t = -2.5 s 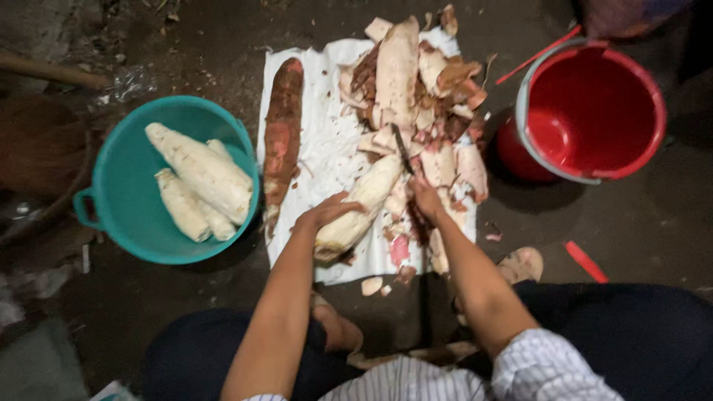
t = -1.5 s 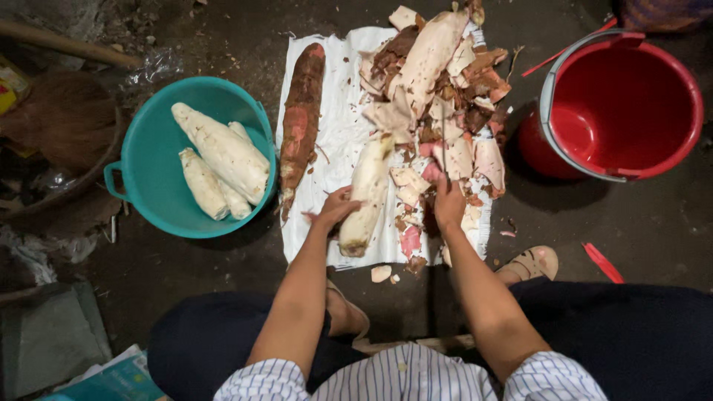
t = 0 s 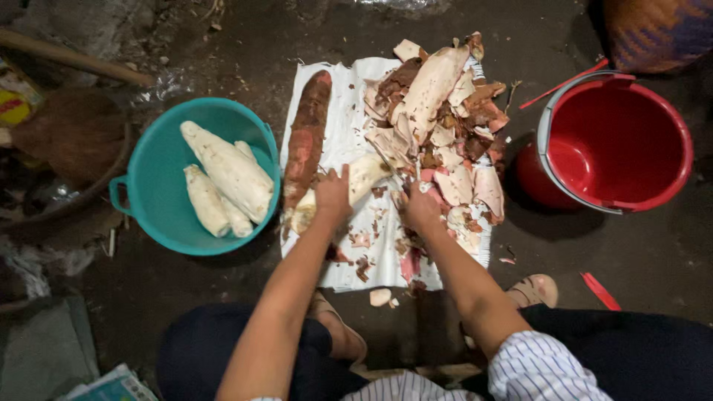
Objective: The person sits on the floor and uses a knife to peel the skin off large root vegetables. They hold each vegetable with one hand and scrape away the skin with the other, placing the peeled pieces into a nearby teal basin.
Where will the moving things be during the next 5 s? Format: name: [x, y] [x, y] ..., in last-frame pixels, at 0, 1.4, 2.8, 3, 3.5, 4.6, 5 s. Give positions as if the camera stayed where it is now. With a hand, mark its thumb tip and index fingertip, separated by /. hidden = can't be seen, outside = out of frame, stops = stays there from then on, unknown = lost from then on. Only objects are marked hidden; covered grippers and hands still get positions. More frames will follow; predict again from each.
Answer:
peeled white cassava root: [340, 192] [345, 197] [355, 201] stops
large dark knife: [417, 169] [397, 168] [382, 167] [394, 142] [388, 165] [398, 186] [401, 144]
left hand: [348, 211]/[344, 166] [352, 219]/[343, 173] [367, 218]/[339, 180] stops
right hand: [397, 194]/[408, 184] [402, 187]/[411, 186] [384, 188]/[395, 189] [393, 162]/[403, 165] [389, 183]/[398, 187] [396, 199]/[408, 189] [394, 168]/[404, 169]

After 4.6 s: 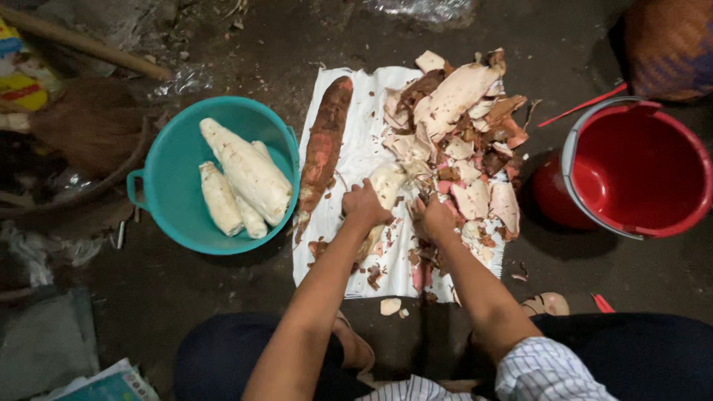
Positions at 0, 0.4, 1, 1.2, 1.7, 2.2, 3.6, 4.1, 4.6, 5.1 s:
peeled white cassava root: [377, 207] [375, 204] [373, 206] [374, 213] [375, 207] [382, 216] [427, 196] [369, 203] [377, 212] [375, 210]
large dark knife: [414, 195] [422, 153] [433, 134] [406, 189] [427, 152] [413, 167] [511, 122] [439, 190] [424, 194] [438, 156]
left hand: [387, 221]/[361, 179] [386, 222]/[359, 181] [386, 223]/[359, 181] [388, 222]/[361, 180] [389, 219]/[360, 182] [398, 215]/[368, 197] [411, 226]/[405, 183] [376, 227]/[363, 191] [383, 234]/[369, 196] [375, 233]/[365, 194]
right hand: [412, 207]/[424, 199] [413, 176]/[422, 178] [428, 165]/[431, 164] [410, 199]/[423, 199] [420, 169]/[421, 183] [412, 183]/[415, 195] [485, 165]/[482, 164] [443, 207]/[451, 212] [429, 221]/[441, 224] [441, 180]/[443, 181]

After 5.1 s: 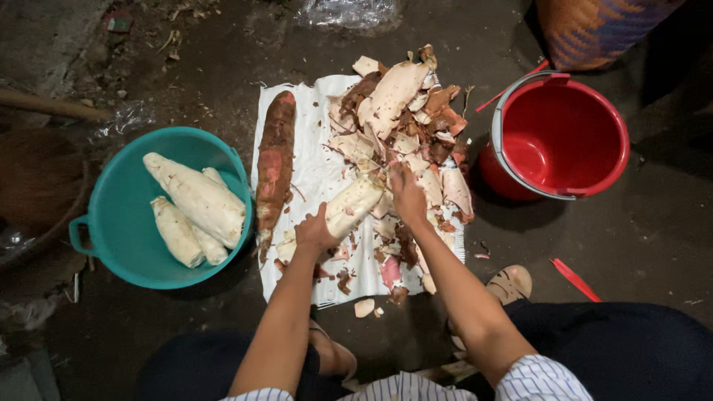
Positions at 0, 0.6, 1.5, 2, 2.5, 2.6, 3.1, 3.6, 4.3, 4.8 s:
peeled white cassava root: [336, 217] [331, 223] [332, 226] [332, 223] [335, 221] [333, 222] [334, 225] [338, 229] stops
large dark knife: [385, 156] [386, 167] [400, 138] [380, 182] [407, 160] [394, 190] [406, 161] [395, 186] [391, 188] [370, 197]
left hand: [340, 240]/[324, 203] [335, 247]/[322, 205] [342, 252]/[328, 211] [339, 246]/[331, 207] [346, 244]/[334, 205] [340, 246]/[333, 206] [334, 248]/[332, 211] [339, 252]/[335, 213] [346, 258]/[328, 220] [346, 259]/[328, 221]
right hand: [392, 178]/[395, 178] [393, 188]/[400, 175] [404, 172]/[406, 173] [387, 200]/[397, 208] [406, 176]/[410, 176] [398, 202]/[408, 190] [407, 173]/[406, 169] [395, 193]/[385, 215] [393, 204]/[399, 201] [392, 213]/[401, 208]

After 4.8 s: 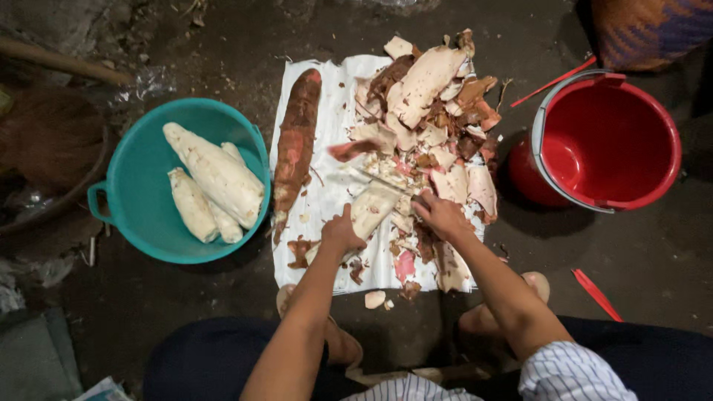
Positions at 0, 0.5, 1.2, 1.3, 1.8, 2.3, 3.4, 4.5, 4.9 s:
peeled white cassava root: [359, 221] [364, 215] [368, 217] [366, 215] [376, 225] [380, 195] [194, 203] stops
brown unpeeled cassava root: [295, 145] [295, 145] [295, 145] [295, 145] [295, 145] [295, 145] [295, 145] [365, 147] [354, 160]
large dark knife: [393, 187] [407, 152] [412, 186] [409, 178] [414, 156] [442, 175] [435, 183] stops
left hand: [363, 248]/[347, 208] [364, 247]/[347, 207] [371, 244]/[354, 208] [371, 244]/[354, 208] [390, 238]/[373, 216] [384, 205]/[386, 205] [224, 188]/[214, 174] [319, 194]/[319, 186] [374, 212]/[362, 209]
right hand: [415, 206]/[424, 201] [419, 180]/[423, 189] [421, 198]/[432, 196] [421, 193]/[430, 194] [424, 180]/[429, 168] [431, 201]/[457, 193] [273, 190]/[271, 186] [378, 184]/[376, 180] [394, 227]/[397, 215]

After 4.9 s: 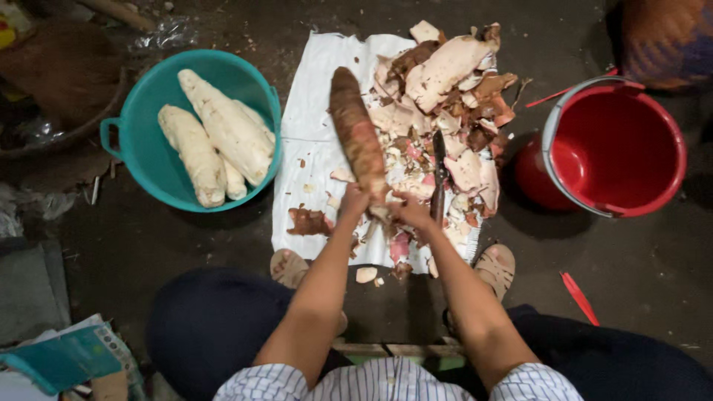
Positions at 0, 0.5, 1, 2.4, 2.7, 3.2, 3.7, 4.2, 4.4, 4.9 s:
brown unpeeled cassava root: [359, 139] [347, 151] [359, 158] [367, 168] [364, 168] [360, 170] [352, 170] [353, 171] [354, 172] [350, 183]
large dark knife: [439, 170] [439, 170] [452, 156] [511, 132] [432, 172] [437, 156] [501, 133] [431, 157] [432, 153] [438, 160]
left hand: [372, 191]/[361, 187] [367, 154]/[383, 136] [365, 152]/[371, 135] [369, 184]/[373, 154] [371, 182]/[374, 153] [378, 178]/[378, 149] [359, 178]/[363, 144] [367, 184]/[365, 144] [368, 184]/[366, 145] [368, 181]/[359, 157]
right hand: [390, 207]/[395, 197] [375, 208]/[378, 189] [450, 176]/[456, 178] [491, 154]/[502, 149] [433, 188]/[445, 191] [422, 156]/[410, 165] [479, 148]/[483, 142] [428, 170]/[436, 169] [429, 167]/[426, 173] [456, 187]/[452, 197]

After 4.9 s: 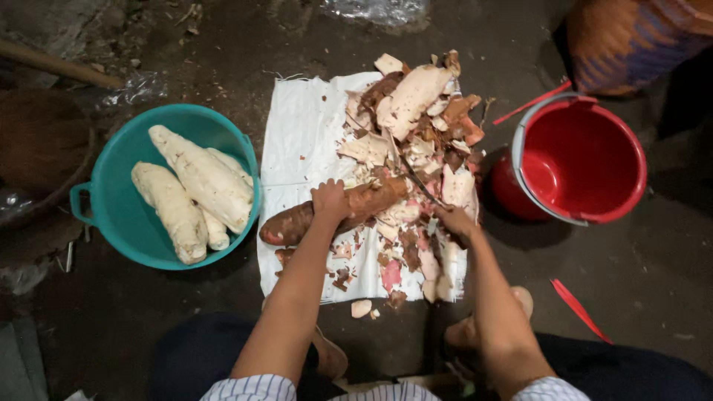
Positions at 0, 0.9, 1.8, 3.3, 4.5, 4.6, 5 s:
brown unpeeled cassava root: [333, 211] [345, 217] [342, 205] [351, 212] [346, 218] [345, 216] [345, 203]
large dark knife: [417, 182] [414, 185] [419, 166] [446, 167] [430, 171] [412, 189] [437, 184]
left hand: [349, 209]/[338, 186] [358, 221]/[344, 193] [358, 217]/[338, 190] [359, 224]/[349, 197] [366, 228]/[346, 200] [364, 227]/[345, 198] [351, 226]/[340, 180]
right hand: [435, 208]/[432, 218] [422, 211]/[427, 214] [434, 183]/[436, 210] [431, 191]/[437, 189] [424, 189]/[430, 190] [420, 202]/[431, 207] [436, 211]/[428, 226]

